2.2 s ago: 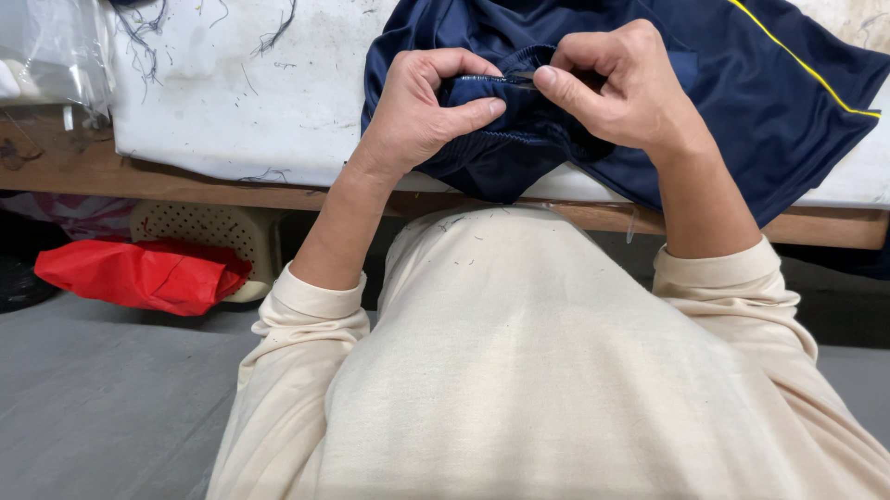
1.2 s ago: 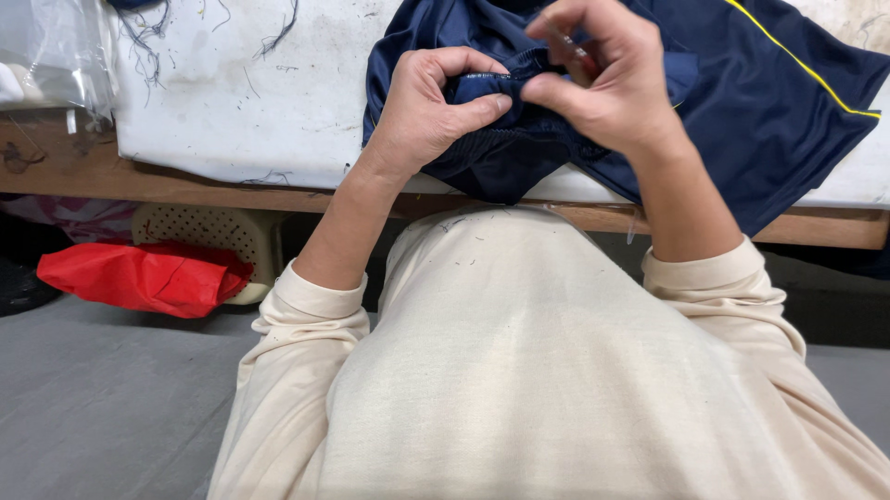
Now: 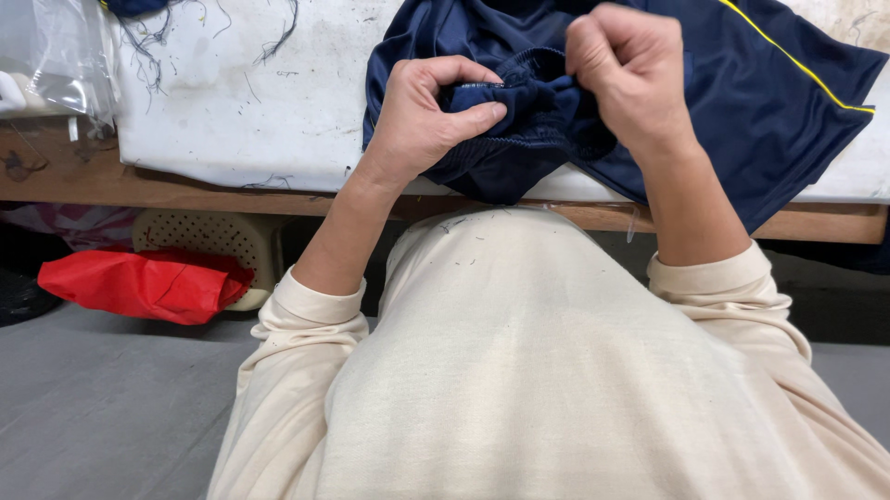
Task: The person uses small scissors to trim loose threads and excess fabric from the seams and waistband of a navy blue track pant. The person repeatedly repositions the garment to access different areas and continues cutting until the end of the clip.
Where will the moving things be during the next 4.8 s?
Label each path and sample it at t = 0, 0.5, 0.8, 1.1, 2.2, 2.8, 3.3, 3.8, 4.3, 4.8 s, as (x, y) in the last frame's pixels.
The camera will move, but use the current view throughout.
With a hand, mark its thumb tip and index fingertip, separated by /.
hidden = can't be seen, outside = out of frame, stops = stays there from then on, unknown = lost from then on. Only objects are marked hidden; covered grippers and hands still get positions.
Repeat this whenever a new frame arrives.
navy track pants with yellow piping: (584, 104) (587, 113) (599, 99) (576, 121) (574, 90) (540, 111) (549, 106) (544, 78) (557, 84) (612, 72)
small red-handled thread snips: hidden (602, 61) (669, 46) (549, 47) (638, 38) (583, 71) (545, 64) (603, 1) outside (511, 87)
left hand: (502, 108)/(502, 90) outside/(283, 17) (340, 53)/(308, 24) (494, 138)/(470, 148) (528, 83)/(526, 67) (525, 79)/(530, 45) (505, 84)/(502, 82) (417, 58)/outside (467, 101)/(460, 77) (473, 81)/(465, 62)
right hand: (561, 34)/(567, 68) (589, 70)/(598, 64) (616, 66)/(633, 82) (524, 74)/(549, 19) (619, 65)/(614, 73) (523, 55)/(545, 62) (559, 54)/(556, 90) (554, 29)/(559, 24) outside/(617, 8) (491, 74)/(497, 74)

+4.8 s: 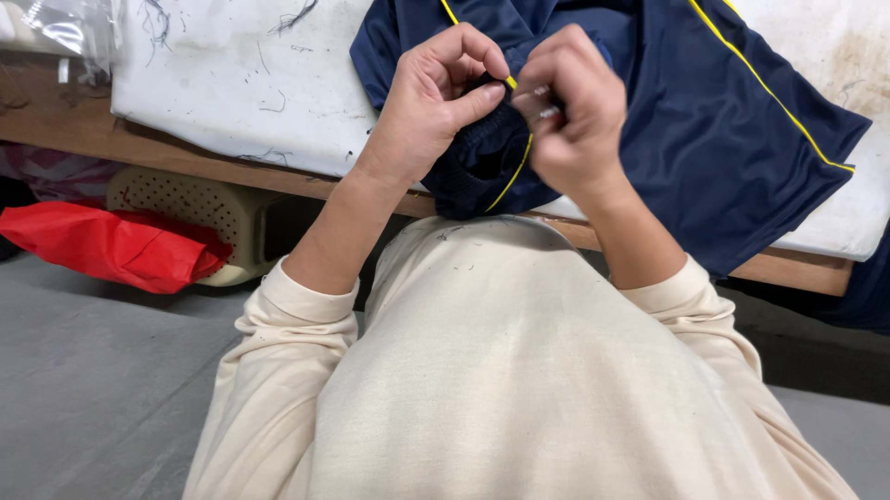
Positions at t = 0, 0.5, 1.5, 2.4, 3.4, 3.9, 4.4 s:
navy track pants with yellow piping: (647, 104) (586, 41) (588, 49) (584, 90) (594, 81) (609, 93) (631, 22)
small red-handled thread snips: (545, 103) (546, 99) (586, 95) (681, 80) outside (735, 16) (596, 111)
left hand: (505, 91)/(502, 71) (488, 105)/(505, 64) (468, 135)/(506, 79) (448, 137)/(483, 81) (351, 79)/(391, 82) (518, 127)/(543, 95) (519, 122)/(534, 91)
right hand: (526, 87)/(533, 88) (551, 92)/(584, 93) (571, 102)/(600, 89) (622, 63)/(631, 80) (756, 2)/outside (658, 43)/(669, 27) (552, 93)/(568, 97)

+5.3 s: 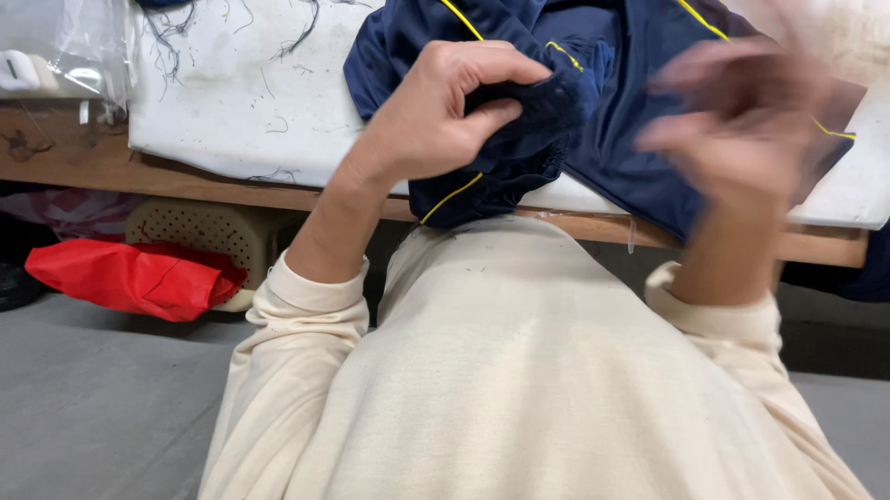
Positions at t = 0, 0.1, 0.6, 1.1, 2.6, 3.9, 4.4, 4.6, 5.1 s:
navy track pants with yellow piping: (598, 97) (663, 91) (546, 60) (577, 83) (583, 70) (594, 58) (581, 74) (579, 73) (620, 88)
small red-handled thread snips: (542, 89) (537, 88) outside outside outside (586, 77) (688, 59) (738, 18) (707, 27)
left hand: (514, 104)/(536, 71) (493, 91)/(498, 45) (363, 89)/(364, 87) (360, 82)/(376, 100) (365, 112)/(401, 87) outside/(478, 51) outside outside (538, 85)/(523, 50)
right hand: (664, 107)/(726, 50) (522, 99)/(536, 59) outside (691, 7)/(677, 20) outside (609, 65)/(557, 78) (631, 102)/(641, 89) (707, 48)/(693, 60) unknown

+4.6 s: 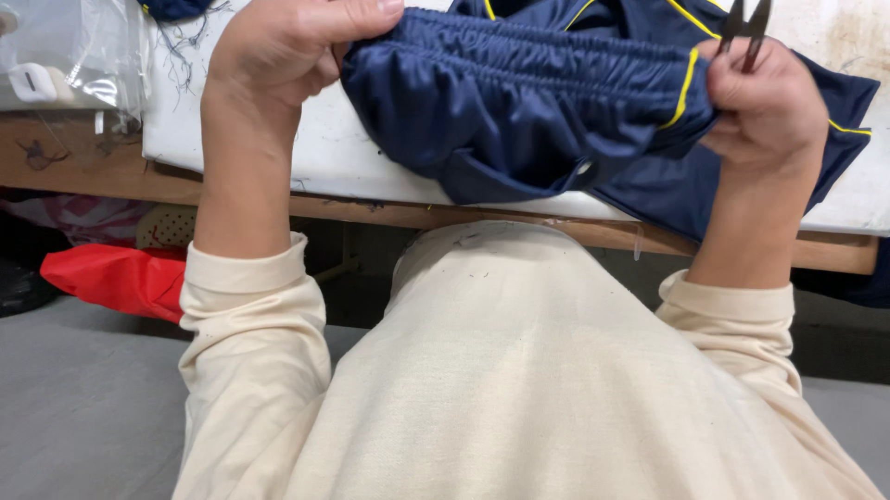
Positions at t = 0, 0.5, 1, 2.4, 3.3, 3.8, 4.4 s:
navy track pants with yellow piping: (584, 90) (624, 105) (601, 107) (532, 91) (475, 41) (475, 18) (473, 2)
small red-handled thread snips: (743, 36) (712, 41) (690, 45) (691, 162) (668, 105) (626, 87) (637, 13)
left hand: (380, 18)/(382, 20) (542, 102)/(528, 68) (406, 23)/(378, 18) (528, 30)/outside (578, 85)/(575, 76) (573, 78)/(585, 82) (536, 78)/(580, 69)

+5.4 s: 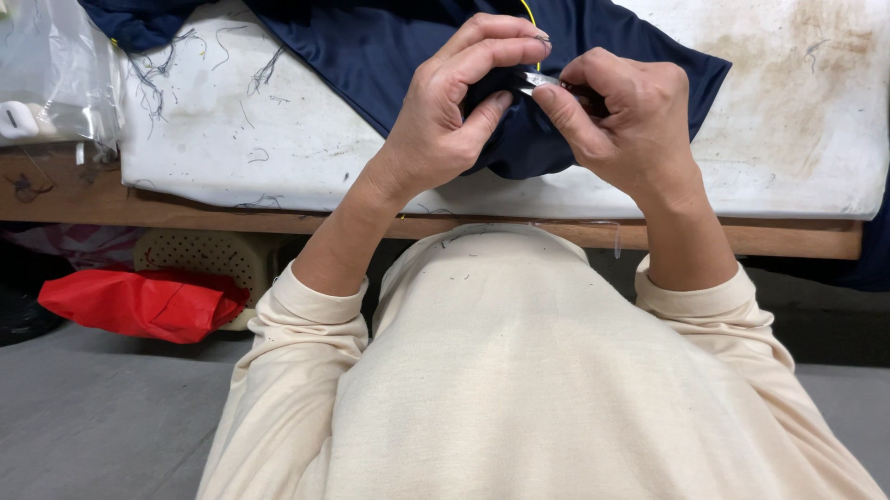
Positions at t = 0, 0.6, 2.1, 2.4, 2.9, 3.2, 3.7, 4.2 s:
navy track pants with yellow piping: (410, 49) (401, 41) (447, 43) (444, 40) (400, 9) outside (402, 10) (426, 27)
small red-handled thread snips: (553, 86) (567, 63) (560, 154) (551, 72) (532, 107) (544, 84) (546, 7) (494, 95)
left hand: (507, 98)/(543, 61) (495, 102)/(516, 42) (477, 106)/(480, 88) (497, 148)/(474, 61) (505, 119)/(504, 63) (497, 106)/(495, 81) (472, 101)/(455, 72) (473, 109)/(467, 69)
right hand: (543, 88)/(572, 99) (546, 106)/(542, 88) (499, 166)/(503, 143) (513, 89)/(520, 86) (508, 110)/(522, 100) (509, 79)/(514, 81) (516, 15)/(522, 30) (496, 96)/(515, 107)

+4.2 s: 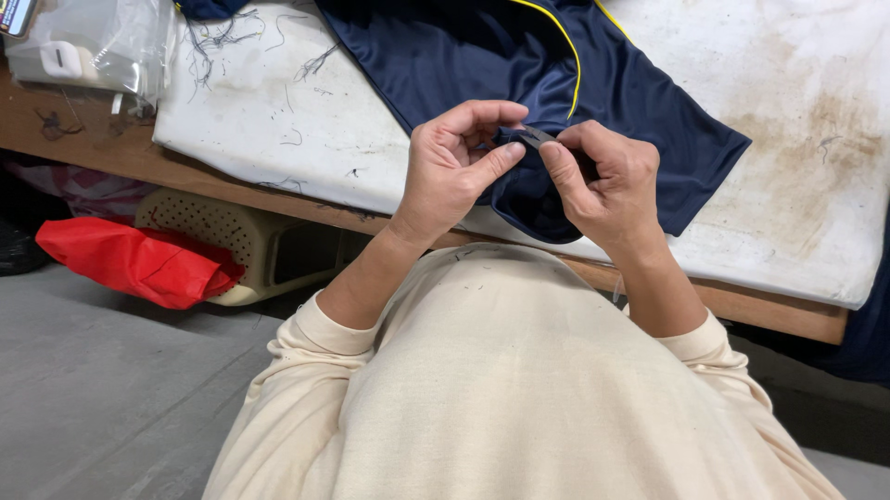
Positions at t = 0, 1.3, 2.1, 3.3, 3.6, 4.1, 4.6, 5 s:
navy track pants with yellow piping: (494, 69) (497, 60) (499, 62) (493, 68) (503, 63) (498, 68) (494, 71) (508, 106)
small red-handled thread snips: (542, 142) (657, 75) (565, 161) (549, 158) (606, 139) (553, 160) (576, 161) (589, 162)
left hand: (520, 150)/(523, 114) (526, 162)/(521, 115) (526, 151)/(524, 103) (516, 151)/(529, 103) (517, 152)/(510, 98) (526, 149)/(524, 111) (525, 148)/(521, 116) (468, 137)/(467, 123)
right hand: (545, 143)/(558, 156) (601, 84)/(598, 107) (540, 160)/(566, 168) (539, 152)/(535, 144) (577, 137)/(582, 139) (535, 159)/(556, 173) (603, 144)/(584, 167) (566, 176)/(571, 171)

